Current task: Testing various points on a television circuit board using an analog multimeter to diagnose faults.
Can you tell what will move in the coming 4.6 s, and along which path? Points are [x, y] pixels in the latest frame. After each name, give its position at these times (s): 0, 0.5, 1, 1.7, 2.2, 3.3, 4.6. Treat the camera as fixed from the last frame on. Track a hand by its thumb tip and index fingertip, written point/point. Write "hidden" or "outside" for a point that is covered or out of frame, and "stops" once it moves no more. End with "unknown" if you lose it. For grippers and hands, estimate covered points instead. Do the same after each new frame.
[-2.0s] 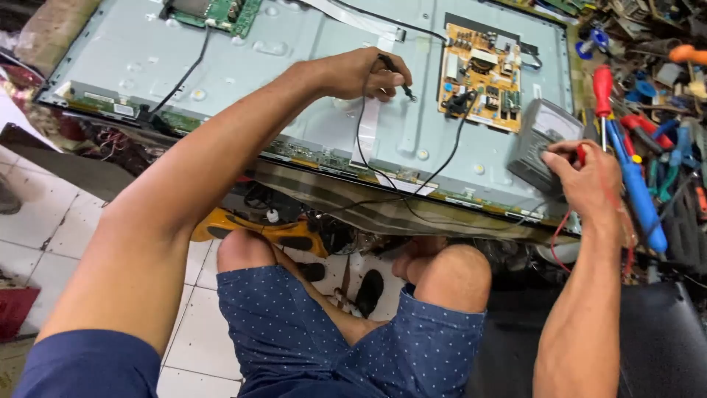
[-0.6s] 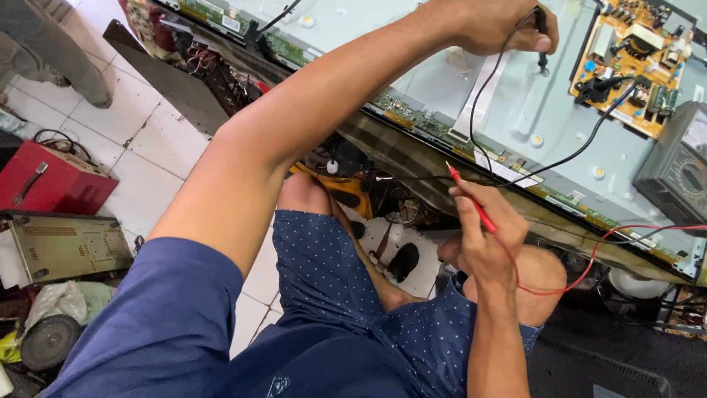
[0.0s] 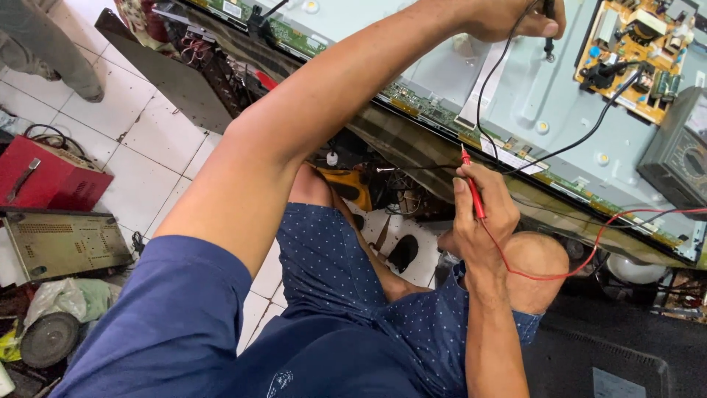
red multimeter probe: [473, 188] [482, 185] [477, 180] [478, 181] [479, 181] [484, 179] [487, 185]
right hand: [463, 177]/[461, 170] [473, 173]/[478, 160] [470, 168]/[472, 155] [472, 169]/[475, 158] [472, 169]/[475, 158] [476, 168]/[480, 157] [481, 173]/[481, 163]

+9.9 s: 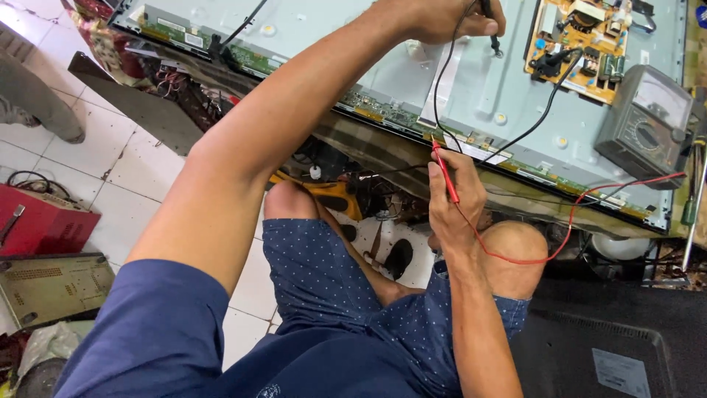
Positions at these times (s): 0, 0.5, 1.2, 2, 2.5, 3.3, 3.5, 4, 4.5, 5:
red multimeter probe: [445, 174] [447, 172] [448, 172] [387, 152] [382, 146] [376, 145] [376, 146] [383, 138] stops
right hand: [436, 164]/[439, 154] [436, 163]/[438, 152] [436, 163]/[439, 151] [375, 140]/[375, 131] [370, 133]/[373, 127] [365, 132]/[369, 124] [365, 132]/[369, 124] [369, 125]/[375, 119] stops

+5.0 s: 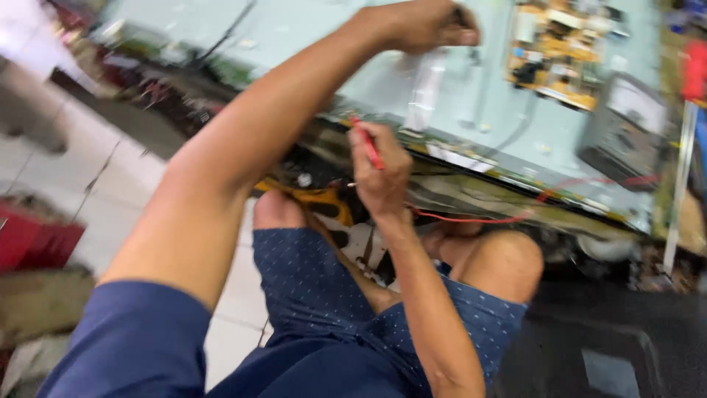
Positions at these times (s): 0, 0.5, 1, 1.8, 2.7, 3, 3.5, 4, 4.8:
left hand: [474, 42]/[476, 43] [484, 38]/[483, 43] stops

